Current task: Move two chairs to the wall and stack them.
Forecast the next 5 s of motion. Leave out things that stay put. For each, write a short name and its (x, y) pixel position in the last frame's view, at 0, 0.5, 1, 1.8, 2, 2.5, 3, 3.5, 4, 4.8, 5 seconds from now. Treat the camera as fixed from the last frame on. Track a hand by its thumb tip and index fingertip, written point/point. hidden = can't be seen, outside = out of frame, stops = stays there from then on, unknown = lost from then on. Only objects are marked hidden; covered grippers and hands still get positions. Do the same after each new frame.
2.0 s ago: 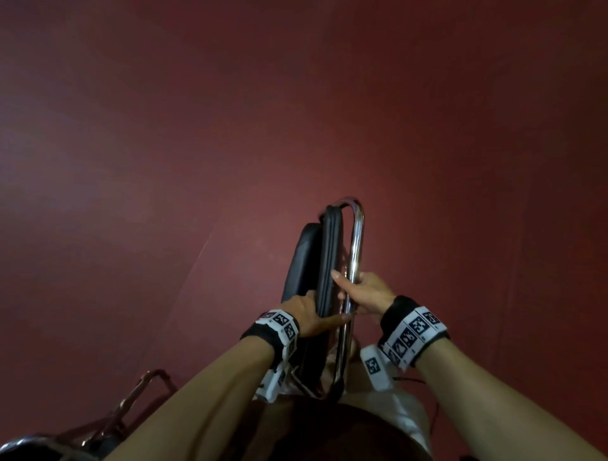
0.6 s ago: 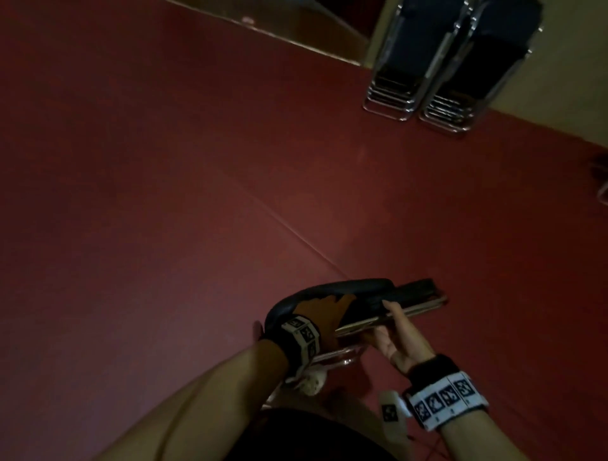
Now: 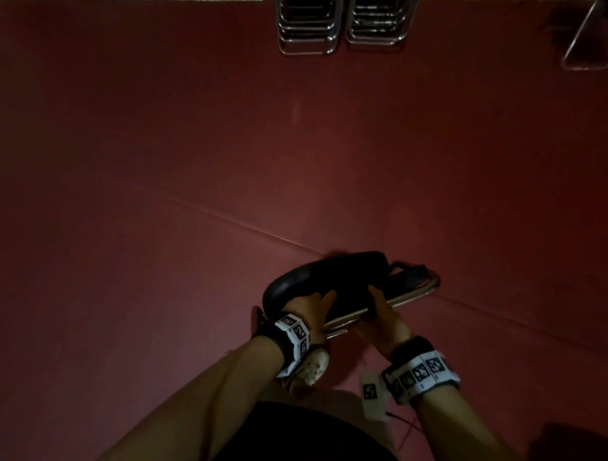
black folding chair: (347, 288) (328, 253) (329, 155) (355, 31) (353, 26) outside outside outside outside outside outside
left hand: (326, 338)/(333, 293) (305, 292)/(321, 260) (296, 160)/(321, 144) (335, 52)/(348, 43) (334, 41)/(347, 36) (289, 3)/(301, 4) outside outside outside outside outside
right hand: (372, 290)/(364, 310) (339, 251)/(335, 271) (353, 155)/(346, 170) (372, 16)/(364, 47) (370, 10)/(360, 47) outside outside outside outside outside outside

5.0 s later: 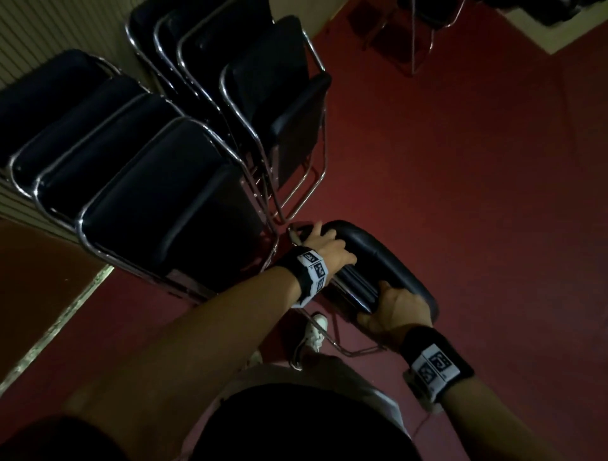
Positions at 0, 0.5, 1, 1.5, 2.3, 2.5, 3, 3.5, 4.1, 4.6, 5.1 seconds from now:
black folding chair: (366, 276) (410, 257) (416, 245) (384, 229) (346, 225) (348, 222) (345, 216) (365, 223) (347, 236) (304, 240) (241, 226)
left hand: (320, 278)/(350, 262) (374, 253)/(398, 247) (394, 192)/(388, 208) (339, 182)/(318, 217) (341, 196)/(327, 201) (351, 192)/(330, 190) (347, 194)/(329, 193) (362, 216)/(342, 223) (340, 216)/(308, 210) (297, 208)/(275, 199) (234, 194)/(211, 187)
right hand: (355, 310)/(381, 292) (401, 289)/(416, 249) (399, 284)/(407, 272) (364, 257)/(378, 252) (314, 242)/(332, 244) (316, 237)/(335, 242) (303, 224)/(324, 232) (323, 234)/(349, 236) (315, 244)/(323, 251) (337, 291)/(354, 297) (255, 272)/(270, 268)

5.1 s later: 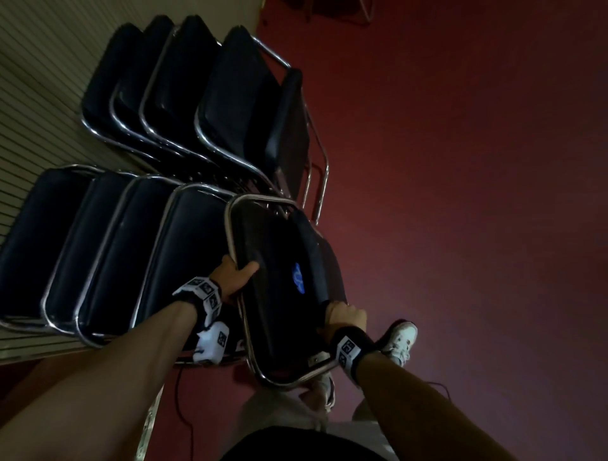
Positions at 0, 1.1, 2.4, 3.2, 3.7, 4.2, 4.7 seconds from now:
black folding chair: (283, 285) (263, 259) hidden hidden hidden hidden hidden
left hand: (262, 261)/(234, 259) (229, 238)/(202, 231) outside outside outside outside outside
right hand: (319, 325)/(331, 312) (285, 319)/(290, 300) outside outside outside outside outside

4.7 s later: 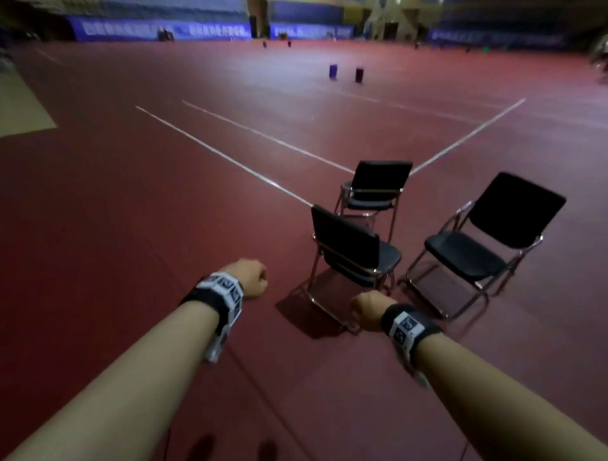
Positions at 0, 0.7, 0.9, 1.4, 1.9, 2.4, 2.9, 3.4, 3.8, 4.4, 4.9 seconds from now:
black folding chair: (351, 259) (351, 259) (351, 259) (349, 262) (351, 273) (357, 268) (359, 266) (356, 266) (355, 268) (356, 277) (360, 285)
left hand: (263, 283)/(264, 285) (286, 216)/(286, 221) (296, 202)/(296, 207) (323, 205)/(329, 202) (326, 227)/(335, 225) (337, 216)/(347, 215) (347, 210)/(352, 207) (348, 208)/(354, 207) (352, 206)/(358, 206) (365, 206)/(368, 209) (365, 206)/(368, 209)
right hand: (351, 312)/(355, 316) (337, 256)/(339, 261) (334, 238)/(335, 241) (348, 226)/(350, 231) (355, 232)/(356, 234) (364, 220)/(367, 223) (370, 209)/(377, 213) (374, 205)/(376, 209) (374, 207)/(385, 204) (344, 237)/(342, 251) (338, 258)/(329, 266)

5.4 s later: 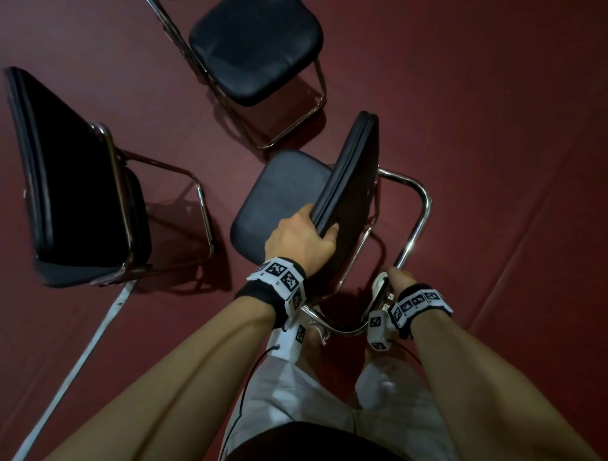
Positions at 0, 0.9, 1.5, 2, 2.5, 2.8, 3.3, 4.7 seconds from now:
black folding chair: (328, 217) (339, 252) (387, 263) (415, 280) (425, 284) (542, 304) outside outside
left hand: (337, 223)/(321, 214) (333, 244)/(308, 231) (403, 257)/(354, 235) (400, 290)/(407, 275) (428, 300)/(428, 284) (538, 285)/(525, 272) outside outside
right hand: (379, 267)/(385, 277) (379, 263)/(379, 278) (430, 266)/(401, 279) (429, 273)/(429, 293) (451, 277)/(448, 283) outside/(584, 287) outside outside

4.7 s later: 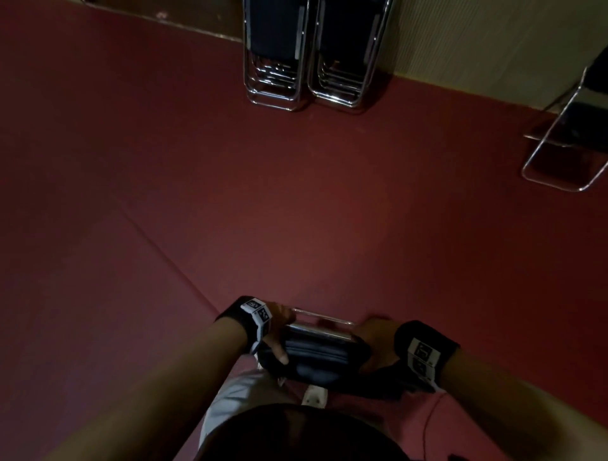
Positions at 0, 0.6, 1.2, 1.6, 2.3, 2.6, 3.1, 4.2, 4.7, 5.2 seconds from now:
black folding chair: (323, 356) (302, 210) (316, 133) (329, 86) (320, 34) (323, 11) outside outside outside outside
left hand: (286, 364)/(291, 332) (268, 198)/(267, 190) (290, 121)/(292, 120) (310, 70)/(306, 73) (302, 13)/(302, 16) outside/(302, 1) outside outside outside outside
right hand: (360, 372)/(362, 353) (325, 210)/(328, 200) (331, 136)/(337, 139) (346, 89)/(351, 93) (332, 42)/(336, 45) (337, 15)/(341, 19) outside outside stops

